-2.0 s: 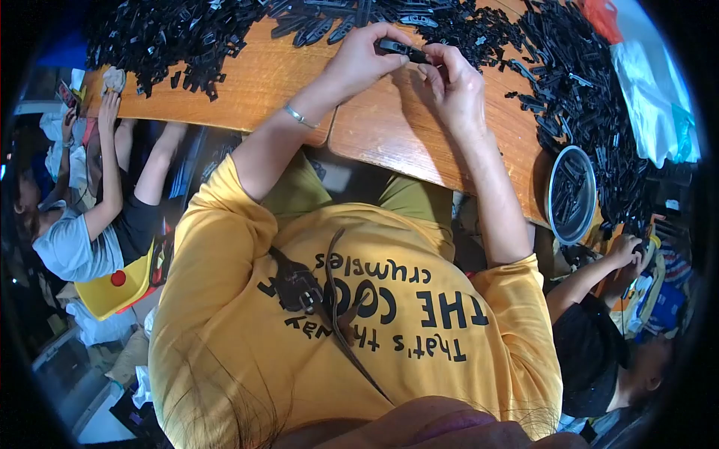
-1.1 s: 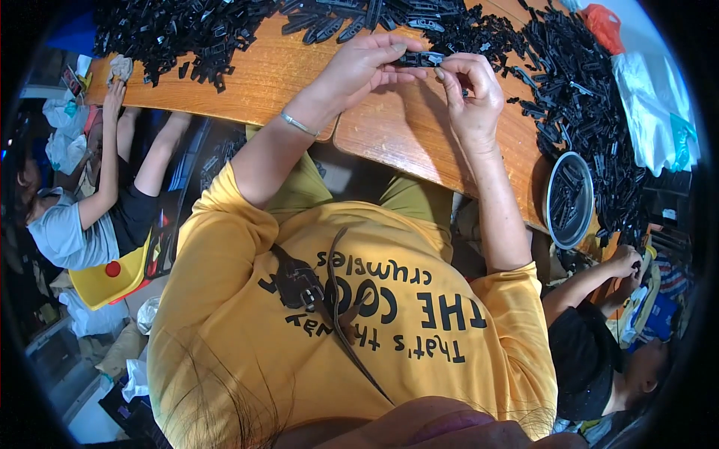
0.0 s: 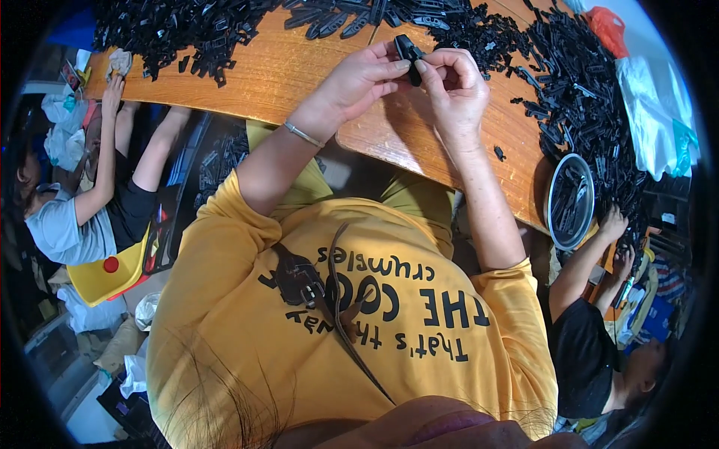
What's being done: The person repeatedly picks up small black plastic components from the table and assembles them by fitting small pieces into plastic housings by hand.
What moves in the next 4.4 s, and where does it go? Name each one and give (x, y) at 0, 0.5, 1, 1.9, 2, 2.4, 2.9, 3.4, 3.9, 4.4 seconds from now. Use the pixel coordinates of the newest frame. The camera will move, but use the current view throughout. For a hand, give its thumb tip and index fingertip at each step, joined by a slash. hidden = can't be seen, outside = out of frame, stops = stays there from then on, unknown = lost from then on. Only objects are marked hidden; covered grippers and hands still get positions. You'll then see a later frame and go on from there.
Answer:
black plastic clip housing: (409, 58) (401, 57) (294, 100) hidden hidden hidden hidden hidden hidden hidden
black plastic clip housing: hidden hidden hidden hidden hidden (372, 49) (375, 66) (368, 93) hidden hidden
small black plastic insert: hidden hidden hidden (410, 89) (401, 85) (392, 54) hidden hidden hidden hidden
left hand: (404, 61)/(412, 53) (405, 71)/(405, 54) (291, 93)/(300, 79) (366, 30)/(355, 26) (368, 34)/(356, 33) (363, 42)/(376, 43) (376, 41)/(390, 50) (373, 100)/(381, 85) (225, 131)/(229, 119) (386, 36)/(397, 26)
right hand: (419, 64)/(428, 64) (405, 77)/(419, 73) (362, 104)/(372, 101) (411, 97)/(418, 90) (400, 92)/(412, 86) (390, 63)/(403, 58) (402, 67)/(403, 63) (374, 107)/(385, 94) (450, 88)/(460, 80) (457, 89)/(457, 82)

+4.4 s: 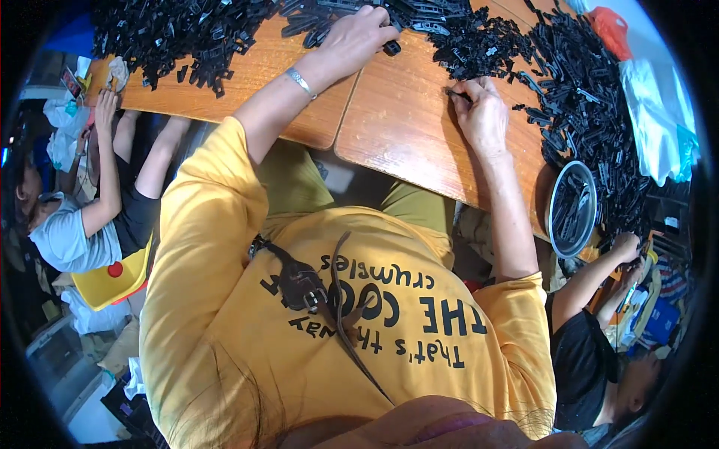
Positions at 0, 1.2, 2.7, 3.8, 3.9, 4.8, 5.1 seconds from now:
black plastic clip housing: (385, 42) (399, 53) hidden hidden hidden hidden hidden
black plastic clip housing: hidden hidden hidden (364, 42) (370, 46) (381, 59) (381, 62)
small black plastic insert: (456, 94) (411, 54) hidden hidden hidden hidden hidden
small black plastic insert: hidden hidden (436, 106) (391, 68) (390, 61) (393, 50) hidden
left hand: (385, 44)/(396, 33) (393, 57)/(403, 42) (333, 34)/(325, 26) (350, 40)/(360, 37) (356, 43)/(371, 36) (373, 61)/(386, 40) (377, 66)/(385, 42)
right hand: (458, 97)/(458, 90) (411, 63)/(423, 62) (435, 110)/(443, 103) (393, 80)/(404, 77) (393, 74)/(403, 70) (394, 63)/(403, 62) (389, 72)/(397, 69)

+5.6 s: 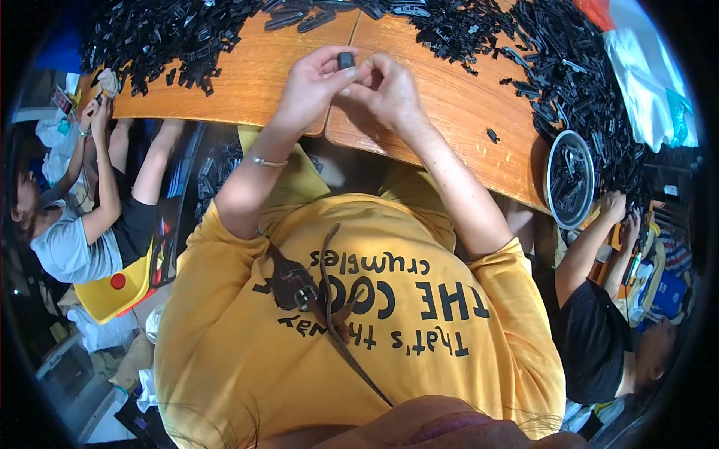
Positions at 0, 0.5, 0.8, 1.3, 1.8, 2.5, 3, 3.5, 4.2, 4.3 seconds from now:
black plastic clip housing: (317, 20) (317, 20) (315, 18) (330, 28) (337, 44) (340, 77) hidden hidden hidden hidden
small black plastic insert: hidden hidden hidden (380, 46) (353, 45) hidden hidden hidden hidden hidden
small black plastic insert: hidden hidden hidden hidden (359, 65) (359, 65) (359, 65) (368, 65) (327, 57) (326, 53)
left hand: (352, 71)/(355, 52) (241, 117)/(242, 108) (310, 28)/(306, 15) (325, 37)/(319, 27) (350, 53)/(351, 38) (337, 84)/(341, 72) (227, 135)/(227, 121) (282, 27)/(278, 22) (302, 52)/(298, 41) (305, 51)/(301, 40)
right hand: (342, 89)/(360, 82) (446, 58)/(443, 51) (431, 53)/(432, 47) (376, 48)/(386, 45) (362, 50)/(364, 41) (344, 89)/(355, 75) (373, 76)/(371, 68) (377, 70)/(377, 62) (341, 64)/(349, 59) (340, 61)/(347, 55)

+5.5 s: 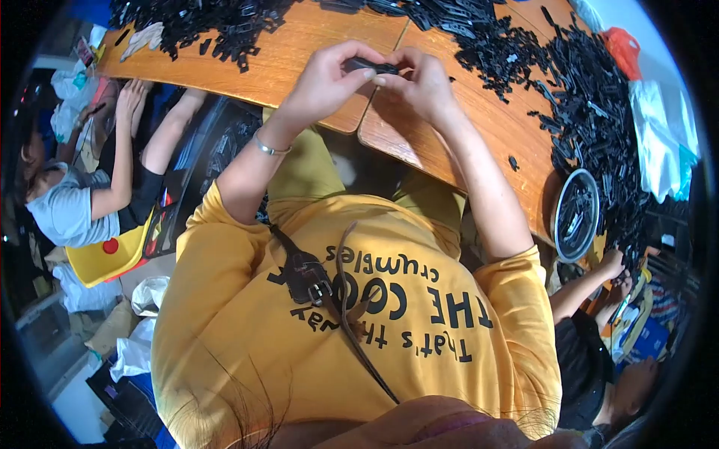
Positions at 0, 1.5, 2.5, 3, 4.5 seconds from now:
black plastic clip housing: hidden (344, 28) (386, 57) (395, 65) hidden
small black plastic insert: (452, 79) (414, 79) (397, 54) (398, 41) hidden
left hand: (375, 76)/(384, 60) (338, 33)/(330, 21) (388, 65)/(391, 49) (388, 63)/(403, 46) (287, 68)/(288, 58)
right hand: (372, 82)/(385, 71) (426, 91)/(424, 80) (407, 63)/(408, 57) (405, 51)/(411, 47) (466, 69)/(470, 62)

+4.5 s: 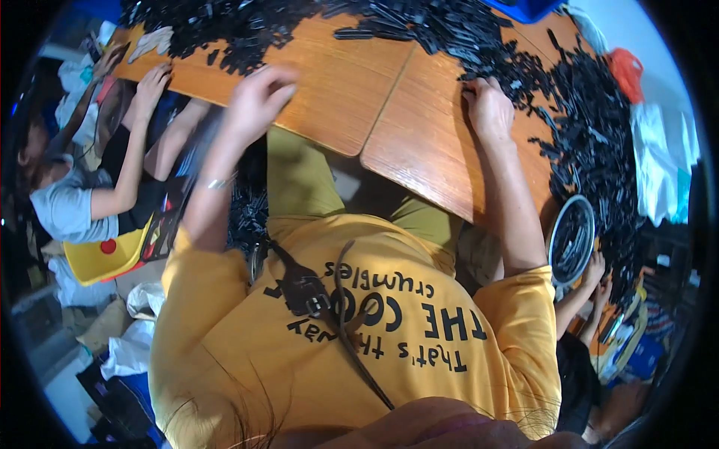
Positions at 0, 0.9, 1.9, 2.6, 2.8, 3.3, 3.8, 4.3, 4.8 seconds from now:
black plastic clip housing: (353, 34) (357, 52) (398, 80) (396, 85) (396, 83) (388, 87) hidden hidden hidden
small black plastic insert: hidden (434, 96) (414, 77) (408, 77) (407, 77) hidden hidden hidden hidden
small black plastic insert: hidden hidden hidden hidden hidden hidden (463, 75) (455, 73) (429, 74)
left hand: (292, 89)/(292, 78) (352, 56)/(349, 43) (391, 77)/(405, 65) (393, 87)/(396, 70) (394, 86)/(397, 68) (396, 97)/(398, 77) (268, 126)/(273, 112) (473, 335)/(524, 322) (466, 380)/(545, 358)
right hand: (468, 93)/(472, 86) (434, 102)/(440, 99) (417, 86)/(424, 83) (407, 92)/(413, 90) (407, 89)/(415, 87) (382, 108)/(402, 103) (463, 82)/(463, 73) (463, 79)/(463, 72) (440, 84)/(441, 75)

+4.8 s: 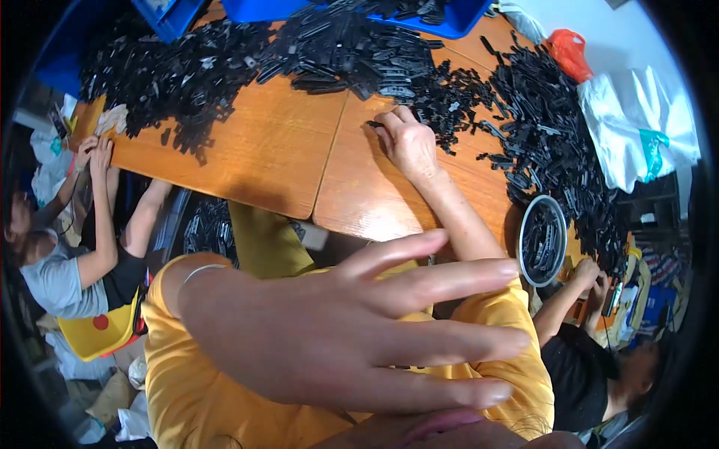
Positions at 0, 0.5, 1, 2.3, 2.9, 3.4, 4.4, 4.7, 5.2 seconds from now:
black plastic clip housing: hidden hidden (338, 100) (342, 133) (356, 124) (353, 127) (339, 147) (277, 192) hidden
small black plastic insert: (374, 123) (385, 133) (373, 147) (361, 129) (369, 129) (366, 127) hidden hidden hidden
left hand: (420, 413)/(488, 390) (345, 117)/(358, 100) (335, 110)/(329, 92) (333, 133)/(335, 109) (346, 123)/(346, 106) (343, 122)/(349, 105) (342, 158)/(343, 131) (275, 191)/(277, 168) (316, 116)/(310, 110)
right hand: (386, 131)/(385, 122) (390, 138)/(392, 129) (378, 153)/(381, 144) (362, 138)/(369, 130) (377, 133)/(377, 128) (370, 137)/(377, 134) (336, 169)/(353, 159) (294, 204)/(309, 194) (358, 136)/(365, 132)

